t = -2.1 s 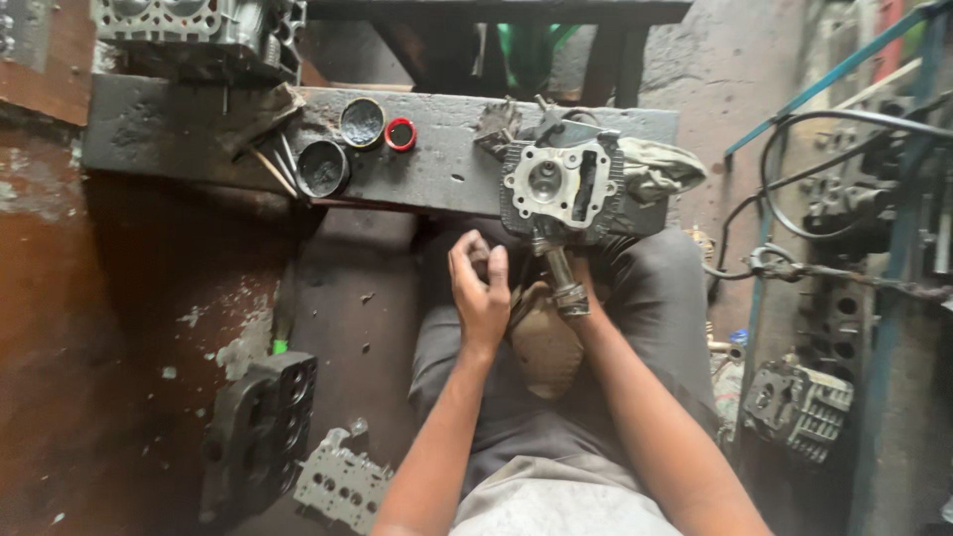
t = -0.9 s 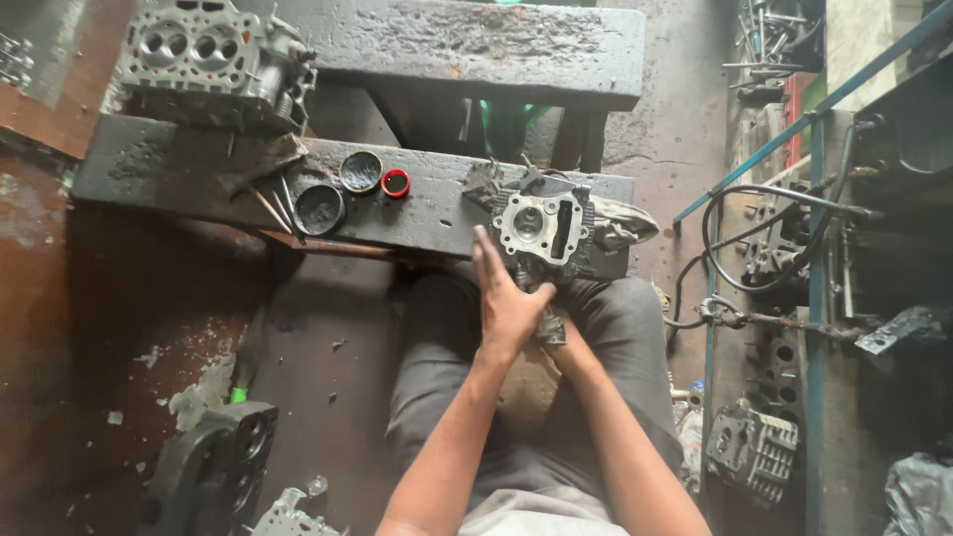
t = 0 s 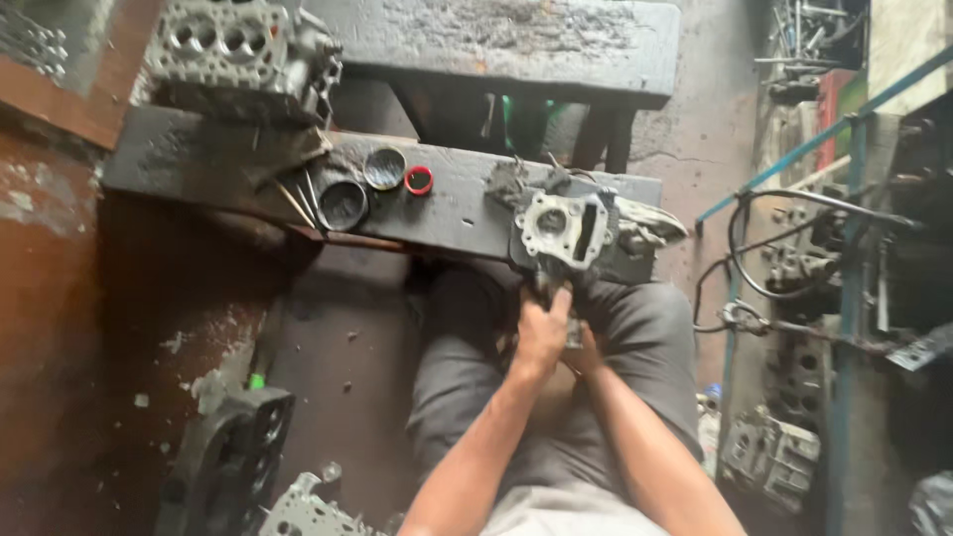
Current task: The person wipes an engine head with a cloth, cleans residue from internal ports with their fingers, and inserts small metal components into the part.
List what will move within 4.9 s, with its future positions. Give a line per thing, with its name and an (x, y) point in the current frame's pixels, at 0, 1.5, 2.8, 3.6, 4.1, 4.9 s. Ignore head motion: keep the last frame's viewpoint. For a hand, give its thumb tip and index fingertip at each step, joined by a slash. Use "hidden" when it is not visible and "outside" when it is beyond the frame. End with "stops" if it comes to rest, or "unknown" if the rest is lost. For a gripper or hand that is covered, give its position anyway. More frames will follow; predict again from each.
small finned engine cylinder head: (563, 234) (571, 238) (556, 243) (543, 262) (543, 270) (527, 273)
dark gray rag: (505, 183) (505, 183) (558, 24) (516, 220) (518, 228) (523, 235)
left hand: (564, 295)/(549, 299) (499, 294)/(521, 281) (572, 326)/(577, 319) (505, 288)/(542, 279) (502, 294)/(533, 285) (498, 286)/(529, 272)
right hand: (553, 330)/(552, 329) (427, 251)/(438, 242) outside (522, 232)/(525, 223) (520, 255)/(529, 245) (517, 271)/(540, 254)

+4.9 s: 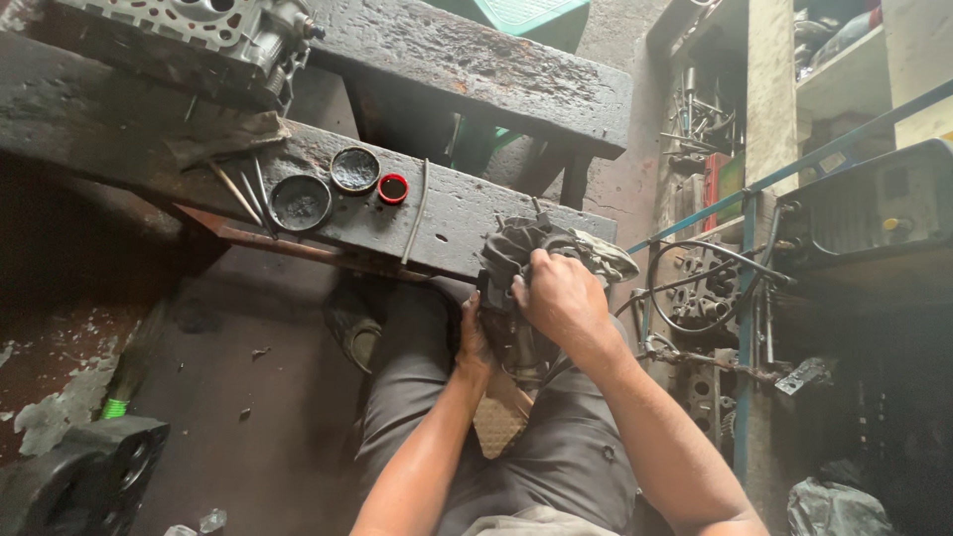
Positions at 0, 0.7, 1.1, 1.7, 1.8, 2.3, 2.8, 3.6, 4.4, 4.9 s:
small finned engine cylinder head: (514, 283) (531, 278) (537, 260) (553, 255) stops
dark gray rag: (521, 244) (597, 284) (619, 356) (667, 433) (638, 428) (567, 428) (569, 430) (597, 471) (598, 438) (599, 456)
left hand: (475, 292)/(503, 282) (497, 324)/(536, 335) (516, 305)/(520, 310) (568, 447)/(566, 439) (527, 421)/(514, 429) (584, 393)/(583, 388) (581, 382)/(580, 384) (612, 427)/(630, 409) (606, 430)/(574, 406) (606, 406)/(611, 402)
right hand: (515, 279)/(537, 266) (638, 281)/(651, 262) (661, 392)/(674, 382) (776, 418)/(762, 417) (764, 429)/(745, 412) (602, 447)/(599, 442) (593, 448)/(593, 440) (632, 470)/(575, 404) (615, 434)/(626, 428) (629, 441)/(634, 409)

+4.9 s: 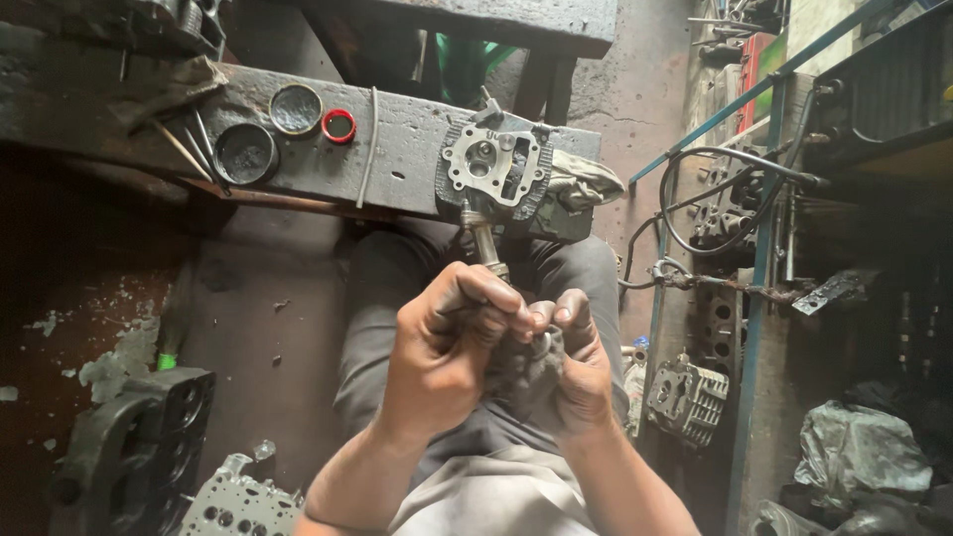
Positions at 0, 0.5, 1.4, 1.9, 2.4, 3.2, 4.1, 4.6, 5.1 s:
dark gray rag: (526, 369) (525, 386) (519, 393) (532, 343) (589, 333) (598, 298) (491, 334) (517, 328) (520, 316)
larger steel engine valve: (527, 322) (523, 331) (522, 319) (423, 146) (401, 159) (395, 154) stops
smaller steel engine valve: hidden hidden hidden hidden hidden hidden (367, 200) (381, 164) (378, 163)
left hand: (504, 313)/(509, 308) (539, 325)/(517, 309) (550, 343)/(511, 315) (424, 162)/(418, 131) (407, 131)/(400, 122) (529, 126)/(517, 94) (383, 204)/(392, 200) (382, 163)/(371, 158) (485, 287)/(481, 243)
right hand: (554, 353)/(565, 320) (542, 371)/(543, 311) (540, 370)/(539, 315) (561, 333)/(559, 305) (622, 336)/(616, 301) (627, 293)/(634, 270) (500, 326)/(505, 304) (530, 330)/(537, 309) (533, 315)/(543, 309)

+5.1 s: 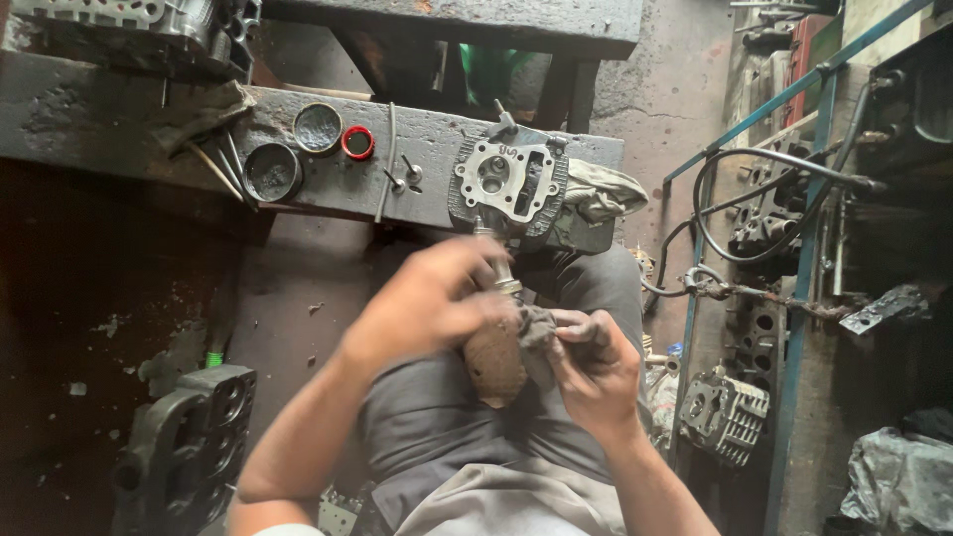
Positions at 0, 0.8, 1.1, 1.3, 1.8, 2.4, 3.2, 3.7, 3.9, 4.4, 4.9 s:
small finned engine cylinder head: (506, 179) (515, 187) (520, 189) (536, 208) (540, 213) (537, 216) (542, 220) (548, 220) (545, 221) (534, 228) (526, 232)
dark gray rag: (536, 339) (583, 332) (551, 305) (509, 283) (488, 236) (489, 237) (556, 274) (481, 279) (477, 246) (460, 302) (693, 111)
left hand: (499, 312)/(495, 265) (545, 293)/(548, 295) (549, 294)/(549, 289) (545, 304)/(548, 297) (554, 307)/(546, 280) (552, 307)/(544, 277) (537, 301)/(535, 276) (551, 303)/(557, 288) (556, 307)/(555, 287) (543, 308)/(537, 289) (546, 316)/(536, 299)
right hand: (549, 338)/(559, 333) (603, 329)/(594, 300) (542, 286)/(533, 266) (503, 260)/(499, 253) (494, 267)/(499, 258) (486, 271)/(495, 264) (478, 273)/(489, 268) (477, 290)/(473, 289) (472, 262)/(484, 265) (493, 269)/(487, 274) (679, 112)/(704, 99)

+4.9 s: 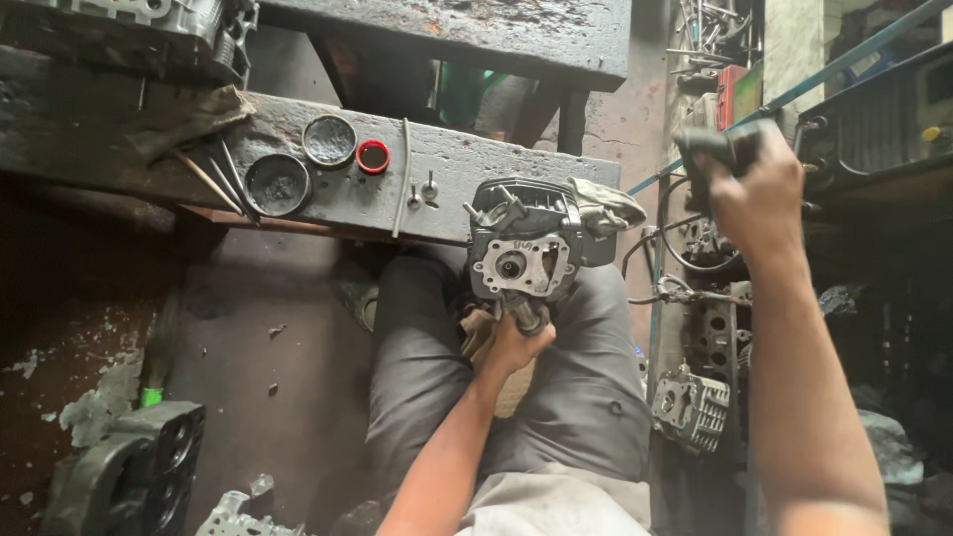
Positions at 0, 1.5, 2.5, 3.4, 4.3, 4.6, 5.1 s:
pale gray-green cloth: (606, 204) (530, 262) (505, 274) (496, 278) (503, 277) (565, 328) (482, 301)
left hand: (552, 331)/(539, 315) (547, 334)/(534, 305) (549, 326)/(540, 302) (553, 328)/(540, 298) (555, 327)/(544, 297) (557, 331)/(549, 309) (538, 316)/(540, 298)
right hand: (703, 156)/(724, 147) (520, 310)/(519, 298) (519, 297)/(520, 288) (506, 297)/(510, 291) (515, 300)/(518, 293) (540, 323)/(520, 304) (503, 285)/(506, 278)

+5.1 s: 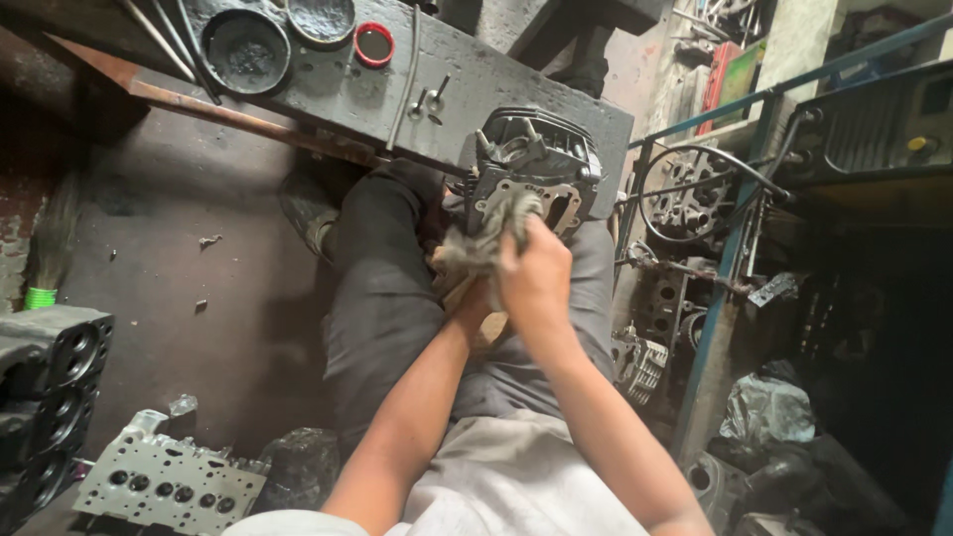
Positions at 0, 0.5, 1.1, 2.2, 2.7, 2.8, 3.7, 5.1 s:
small finned engine cylinder head: (532, 182) (531, 177) (535, 178) (529, 170) (526, 196) (522, 205) (477, 247) (574, 210)
left hand: (517, 265)/(521, 247) (524, 271)/(522, 255) (523, 275)/(520, 263) (547, 252)/(545, 229) (516, 247)/(529, 219) (509, 251)/(524, 223) (497, 257)/(526, 238) (528, 233)/(521, 220)
right hand: (509, 228)/(512, 220) (531, 235)/(524, 238) (507, 215)/(522, 213) (495, 263)/(491, 249) (503, 283)/(498, 271) (502, 283)/(497, 271) (473, 281)/(469, 268) (509, 262)/(512, 245)

